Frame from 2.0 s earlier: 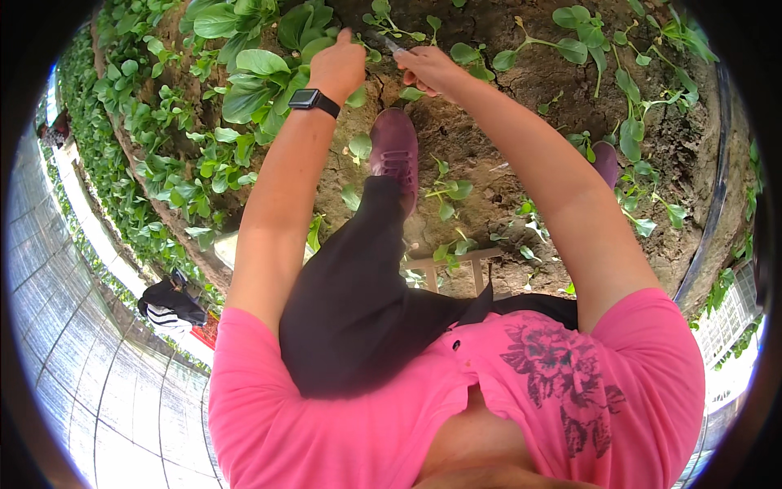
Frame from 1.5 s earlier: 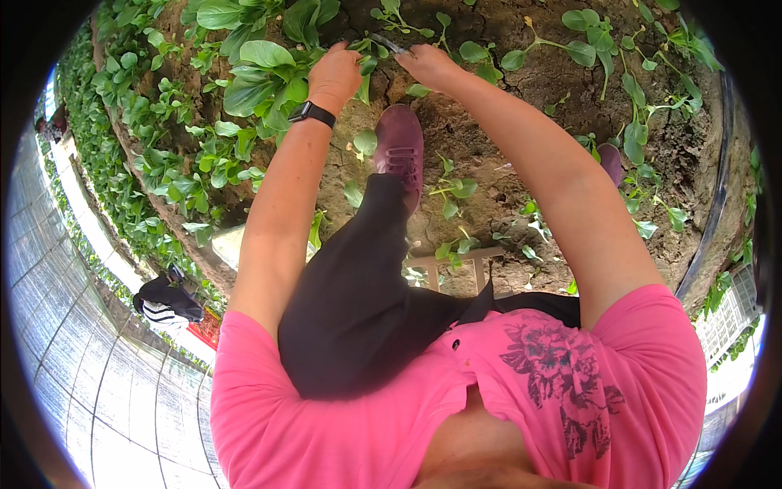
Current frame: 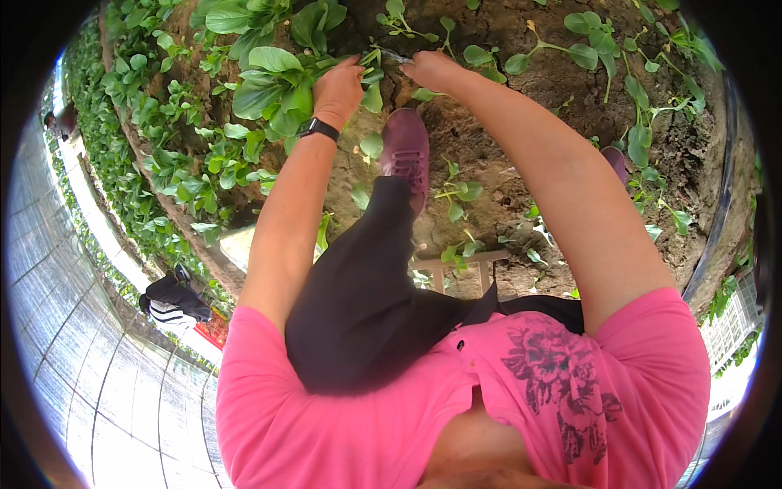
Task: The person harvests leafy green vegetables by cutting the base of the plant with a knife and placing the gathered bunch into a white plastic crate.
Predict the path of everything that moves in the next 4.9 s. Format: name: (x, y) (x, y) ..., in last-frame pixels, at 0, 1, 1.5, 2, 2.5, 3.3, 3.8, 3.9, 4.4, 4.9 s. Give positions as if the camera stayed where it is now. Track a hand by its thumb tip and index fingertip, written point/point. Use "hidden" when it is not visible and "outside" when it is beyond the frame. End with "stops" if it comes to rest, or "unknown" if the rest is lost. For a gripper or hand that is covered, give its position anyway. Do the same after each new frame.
curved knife with wooden handle: (400, 59) (489, 34) (493, 12) (481, 11) (509, 3) (502, 17) (494, 13) (491, 6) (483, 8) (471, 7)
large bunch of leafy greens: (345, 86) (424, 49) (420, 14) (419, 16) (430, 29) (436, 49) (416, 35) (438, 41) outside (394, 9)
left hand: (358, 75)/(363, 69) (441, 52)/(449, 42) (429, 9)/outside (429, 12)/outside (435, 46)/(458, 17) (447, 64)/(460, 38) (441, 36)/(448, 31) (460, 37)/(467, 35) outside (400, 11)/(409, 2)
right hand: (398, 68)/(415, 71) (479, 51)/(484, 61) (489, 19)/(487, 35) (475, 21)/(482, 41) (494, 20)/(493, 11) (492, 39)/(490, 37) (487, 39)/(485, 37) (482, 33)/(480, 33) (476, 14)/(475, 29) (466, 15)/(469, 32)

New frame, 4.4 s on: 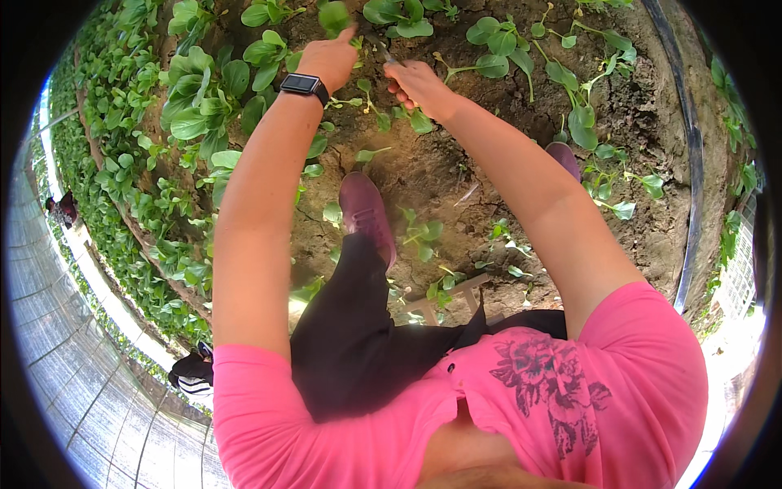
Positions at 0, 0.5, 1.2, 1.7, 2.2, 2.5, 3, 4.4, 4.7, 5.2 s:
curved knife with wooden handle: (390, 59) (381, 62) (375, 62) (383, 49) (401, 70) (465, 44) (432, 41) (431, 45) (431, 45) (432, 26)
large bunch of leafy greens: (330, 68) (320, 85) (321, 88) (347, 115) (390, 119) (407, 90) (364, 62) (363, 71) (364, 71) (366, 85)
left hand: (332, 65)/(340, 60) (325, 85)/(331, 73) (328, 85)/(335, 67) (353, 120)/(358, 95) (408, 111)/(408, 98) (418, 90)/(423, 77) (368, 56)/(381, 44) (371, 64)/(380, 50) (374, 66)/(380, 50) (380, 93)/(384, 66)
right hand: (384, 68)/(389, 81) (379, 71)/(387, 86) (377, 73)/(385, 88) (380, 73)/(381, 73) (405, 98)/(410, 100) (459, 71)/(464, 74) (425, 52)/(431, 66) (427, 55)/(436, 64) (428, 56)/(431, 71) (422, 49)/(420, 35)

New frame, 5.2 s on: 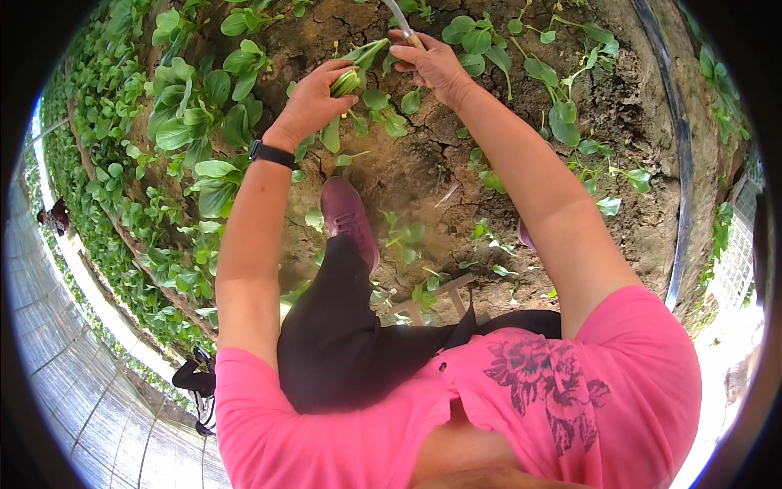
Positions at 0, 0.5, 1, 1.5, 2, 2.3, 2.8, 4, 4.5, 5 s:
curved knife with wooden handle: (404, 27) (376, 55) (365, 68) (426, 37) outside outside (391, 1) (314, 34) (284, 63) (288, 67)
large bunch of leafy greens: (340, 90) (307, 114) (343, 121) (355, 66) (343, 11) (329, 24) (331, 25) (302, 90) (257, 109) (253, 110)
left hand: (354, 97)/(358, 70) (326, 95)/(329, 72) (365, 114)/(365, 106) (362, 71)/(371, 64) (353, 5)/(356, 3) (336, 20)/(348, 8) (340, 21)/(349, 11) (317, 82)/(318, 65) (260, 105)/(265, 86) (257, 103)/(260, 83)
right hand: (394, 51)/(393, 36) (378, 83)/(376, 80) (366, 96)/(382, 100) (419, 58)/(425, 64) (402, 9)/(406, 22) (390, 5)/(397, 19) (388, 8)/(394, 26) (316, 57)/(320, 58) (286, 71)/(303, 80) (287, 75)/(301, 86)

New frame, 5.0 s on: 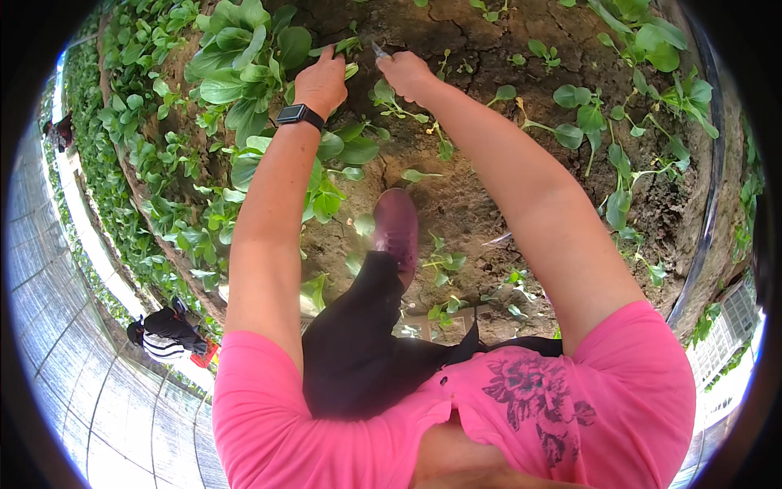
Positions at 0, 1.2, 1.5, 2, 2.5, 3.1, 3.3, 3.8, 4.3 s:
curved knife with wooden handle: (380, 53) (415, 21) (395, 4) (400, 6) (409, 17) (449, 28) (457, 14) outside outside
large bunch of leafy greens: (325, 86) (363, 27) (331, 32) (331, 34) (343, 45) (374, 76) (421, 63) outside (353, 6)
left hand: (332, 80)/(342, 58) (367, 24)/(380, 10) (346, 25)/(349, 22) (342, 31)/(345, 22) (357, 47)/(356, 27) (397, 70)/(406, 47) (441, 55)/(444, 39) outside (362, 1)/outside
right hand: (378, 61)/(386, 78) (412, 33)/(415, 50) (391, 14)/(400, 25) (402, 15)/(411, 19) (405, 27)/(415, 30) (439, 58)/(445, 60) (447, 46)/(449, 49) outside/(455, 9) outside

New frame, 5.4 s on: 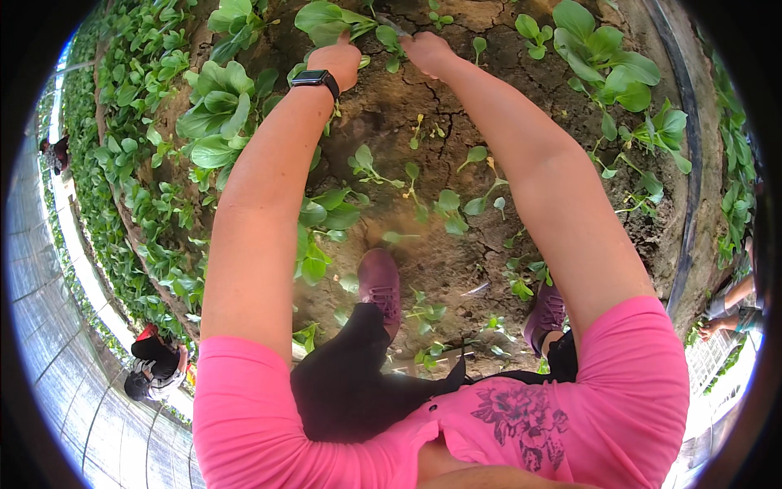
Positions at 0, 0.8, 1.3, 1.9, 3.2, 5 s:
curved knife with wooden handle: (398, 32) (424, 83) (321, 279) (247, 374) (231, 406) (208, 402)
large bunch of leafy greens: (332, 71) (333, 165) (315, 310) (306, 343) (248, 370) (317, 391)
left hand: (338, 69)/(346, 55) (338, 160)/(358, 125) (314, 307)/(299, 285) (266, 401)/(279, 370) (235, 415)/(234, 412) (327, 397)/(323, 399)
right hand: (402, 40)/(412, 57) (410, 98)/(403, 96) (330, 300)/(312, 281) (269, 382)/(276, 373) (253, 411)/(246, 402) (239, 407)/(233, 379)

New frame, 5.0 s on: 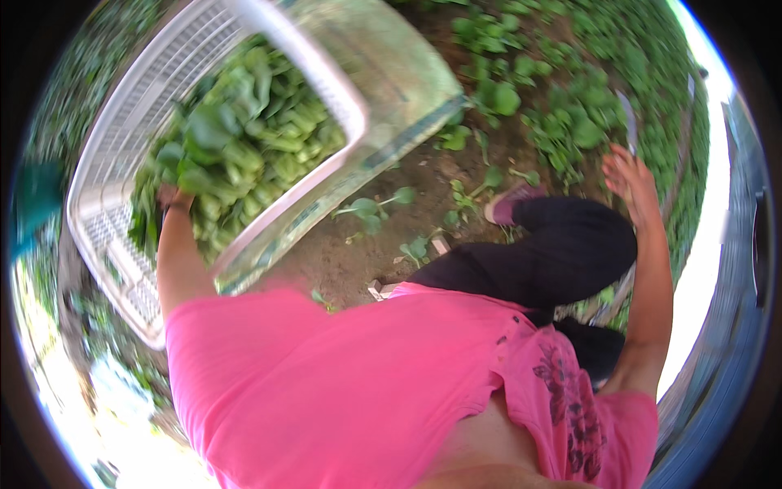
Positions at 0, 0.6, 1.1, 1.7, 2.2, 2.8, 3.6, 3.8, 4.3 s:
curved knife with wooden handle: (631, 137) (638, 219) (600, 204) (526, 177) (519, 147) (514, 151) (539, 165) (538, 167) (528, 148)
small bunch of leafy greens: hidden hidden hidden (528, 129) (528, 129) (522, 130) (539, 172) (541, 171) (534, 126)
left hand: (155, 191)/(143, 188) (119, 163)/(103, 173) (530, 152)/(537, 131) (514, 151)/(516, 146) (504, 144)/(510, 133) (501, 146)/(503, 128) (520, 173)/(517, 168) (522, 175)/(516, 170) (523, 123)/(525, 128)
right hand: (612, 152)/(605, 141) (633, 210)/(628, 206) (590, 205)/(585, 205) (523, 180)/(515, 186) (519, 152)/(513, 155) (511, 159)/(504, 162) (534, 167)/(528, 174) (534, 166)/(528, 174) (525, 149)/(513, 162)

